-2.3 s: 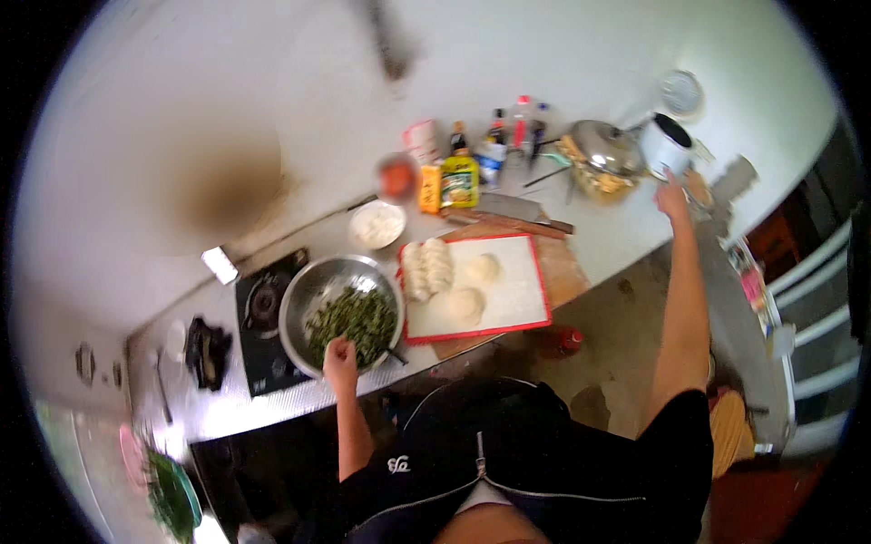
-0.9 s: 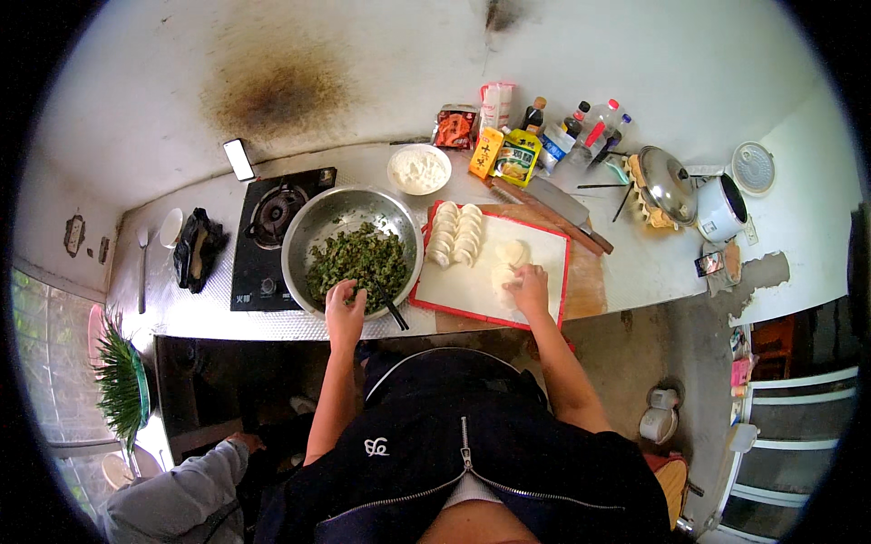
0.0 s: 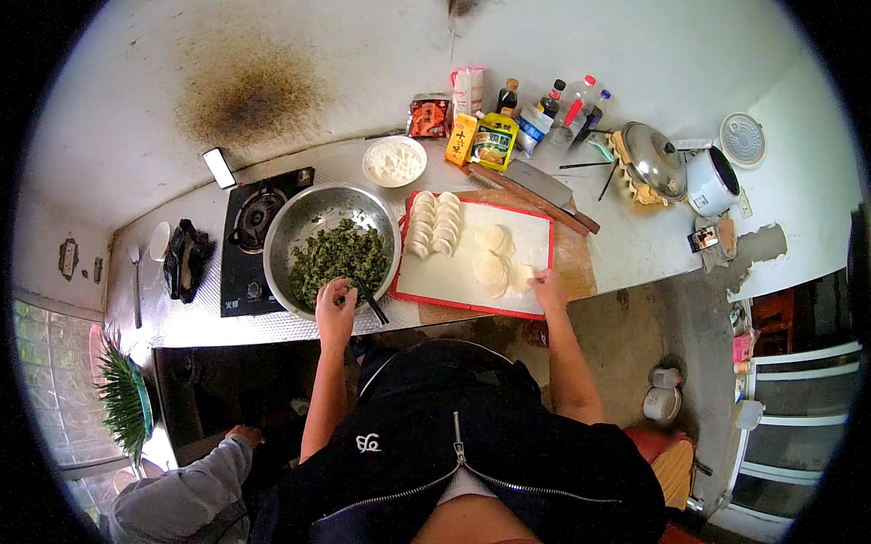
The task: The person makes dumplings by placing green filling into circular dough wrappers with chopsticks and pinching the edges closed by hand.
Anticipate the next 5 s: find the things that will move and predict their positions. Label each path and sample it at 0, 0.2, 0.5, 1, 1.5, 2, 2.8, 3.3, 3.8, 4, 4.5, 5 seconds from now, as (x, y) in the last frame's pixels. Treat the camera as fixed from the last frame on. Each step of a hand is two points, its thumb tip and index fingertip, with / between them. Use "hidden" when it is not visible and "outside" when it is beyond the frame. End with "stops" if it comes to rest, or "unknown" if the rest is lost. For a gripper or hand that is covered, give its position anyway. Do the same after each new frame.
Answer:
round dough wrapper (dumpling): (521, 277) (526, 273) (499, 250) (371, 298) (309, 292) (277, 284) (279, 290) (289, 297) (293, 290) (295, 289) (292, 288) (294, 280)
pair of black chopsticks: (374, 306) (374, 306) (374, 306) (368, 309) (363, 312) (364, 231) (397, 249) (393, 246) (398, 239) (395, 243) (400, 248) (388, 236)
left hand: (353, 291)/(346, 282) (353, 295)/(347, 286) (381, 290)/(379, 284) (367, 271)/(386, 267) (315, 284)/(321, 272) (281, 275)/(293, 265) (290, 284)/(300, 273) (297, 292)/(306, 280) (299, 286)/(307, 274) (300, 285)/(309, 274) (297, 283)/(305, 273) (298, 276)/(308, 267)
right hand: (528, 281)/(537, 279) (534, 271)/(541, 270) (509, 246)/(515, 244) (403, 265)/(397, 249) (379, 304)/(360, 303) (381, 227)/(387, 228) (396, 250)/(395, 248) (391, 248)/(389, 248) (395, 240)/(396, 242) (390, 246)/(390, 247) (394, 249)/(392, 249) (386, 237)/(385, 236)

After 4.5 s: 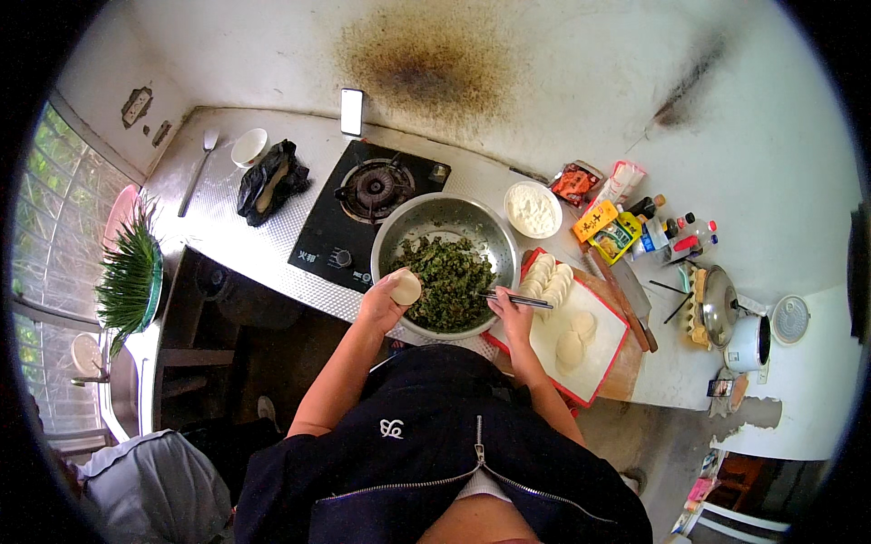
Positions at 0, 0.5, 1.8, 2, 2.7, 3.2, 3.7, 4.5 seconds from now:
round dough wrapper (dumpling): (404, 287) (410, 282) (430, 283) (435, 285) (436, 290) (432, 287) (426, 283) (428, 296)
pair of black chopsticks: (517, 299) (524, 292) (510, 285) (507, 286) (511, 286) (511, 294) (521, 296) (478, 347)
left hand: (398, 277)/(407, 269) (404, 271)/(414, 266) (420, 270)/(439, 268) (424, 272)/(443, 270) (425, 274)/(444, 275) (420, 273)/(437, 271) (415, 273)/(429, 269) (419, 285)/(436, 283)
right hand: (501, 290)/(496, 288) (509, 283)/(504, 279) (508, 280)/(500, 274) (507, 282)/(499, 278) (517, 280)/(509, 279) (505, 290)/(501, 284) (501, 288)/(500, 286) (441, 315)/(439, 305)

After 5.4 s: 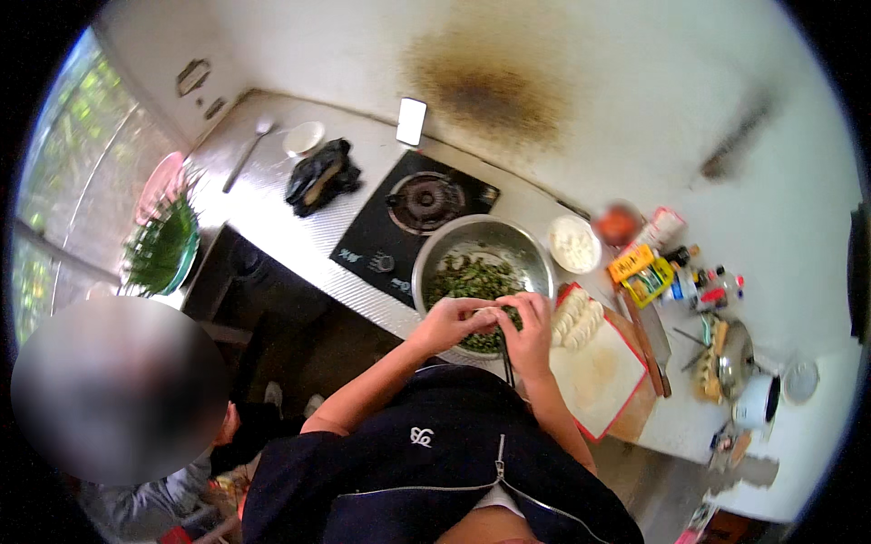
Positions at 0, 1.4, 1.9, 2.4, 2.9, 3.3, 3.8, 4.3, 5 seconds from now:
round dough wrapper (dumpling): (486, 316) (459, 316) (445, 308) (428, 317) (441, 316) (440, 318) (468, 328) (511, 306) (485, 290)
left hand: (493, 316)/(494, 312) (459, 320)/(463, 305) (443, 314)/(446, 296) (427, 325)/(430, 307) (444, 321)/(447, 307) (447, 320)/(448, 304) (476, 330)/(473, 313) (510, 310)/(514, 300) (493, 296)/(493, 280)
right hand: (498, 311)/(505, 304) (477, 333)/(479, 312) (461, 318)/(464, 298) (448, 314)/(446, 301) (469, 308)/(466, 308) (469, 312)/(470, 310) (490, 321)/(493, 320) (737, 400)/(757, 402) (508, 295)/(507, 280)

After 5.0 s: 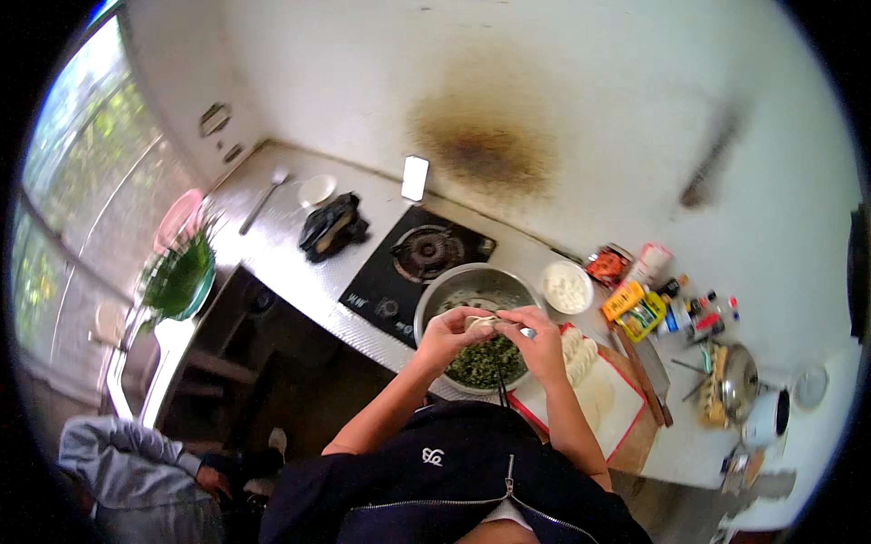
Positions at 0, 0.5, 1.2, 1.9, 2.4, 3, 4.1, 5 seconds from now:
round dough wrapper (dumpling): (480, 324) (461, 335) (469, 338) (487, 344) stops
left hand: (488, 329)/(488, 316) (473, 339)/(472, 327) (482, 346)/(481, 334) (495, 353)/(496, 338) (488, 353)/(492, 344) (493, 351)/(497, 343) (487, 338)/(494, 342) (483, 338)/(493, 338)
right hand: (501, 327)/(500, 314) (483, 329)/(485, 327) (490, 339)/(493, 336) (498, 345)/(503, 340) (495, 345)/(499, 340) (501, 342)/(505, 336) (512, 339)/(510, 350) (502, 345)/(504, 353)

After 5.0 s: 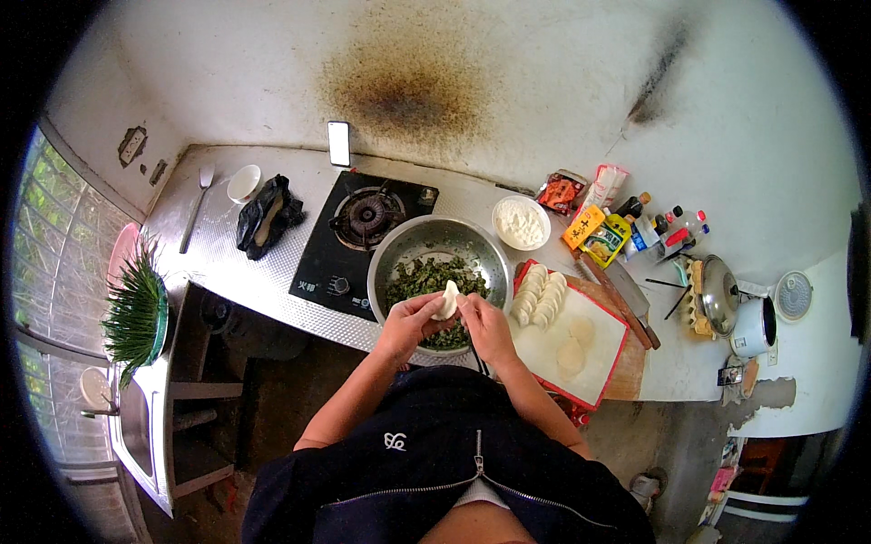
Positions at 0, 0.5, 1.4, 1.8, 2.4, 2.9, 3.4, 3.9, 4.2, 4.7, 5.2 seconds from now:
round dough wrapper (dumpling): (446, 302) (446, 303) (440, 300) (437, 296) (440, 292) (449, 314) (495, 321) (528, 326) (511, 321) stops
round dough wrapper: (570, 354) (570, 354) (570, 354) (570, 354) (570, 354) (570, 354) (570, 354) (570, 354) (570, 354) (570, 356) (543, 337)
left hand: (438, 300)/(449, 297) (439, 303)/(445, 293) (436, 299)/(439, 292) (432, 297)/(433, 290) (434, 297)/(436, 286) (446, 312)/(447, 303) (437, 282)/(463, 291) (433, 278)/(444, 279) (437, 285)/(447, 285) (432, 285)/(444, 286) (445, 290)/(459, 294)
right hand: (460, 303)/(465, 310) (458, 305)/(463, 314) (458, 304)/(456, 312) (458, 304)/(459, 310) (458, 303)/(460, 307) (453, 323)/(453, 296) (444, 317)/(443, 301) (522, 331)/(527, 320) (507, 327)/(516, 319) (571, 346)/(577, 343) (546, 333)/(552, 330)

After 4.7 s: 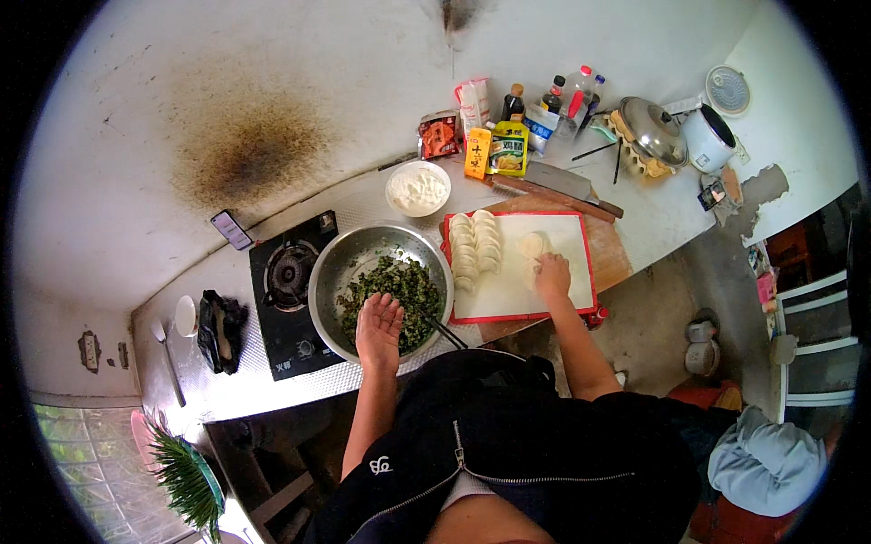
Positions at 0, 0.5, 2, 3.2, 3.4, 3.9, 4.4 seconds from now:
pair of black chopsticks: (445, 332) (445, 332) (460, 274) (463, 269) (455, 271) (418, 333) (434, 306)
round dough wrapper: (540, 276) (498, 280) (355, 319) (371, 316) stops
left hand: (365, 304)/(378, 296) (379, 300)/(396, 293) (353, 316)/(357, 304) (370, 316)/(369, 303) (371, 309)/(377, 298) stops
right hand: (537, 266)/(541, 259) (501, 273)/(505, 266) (455, 274)/(452, 272) (462, 265)/(457, 264) (451, 271)/(444, 268) (432, 335)/(413, 329) (439, 306)/(428, 298)

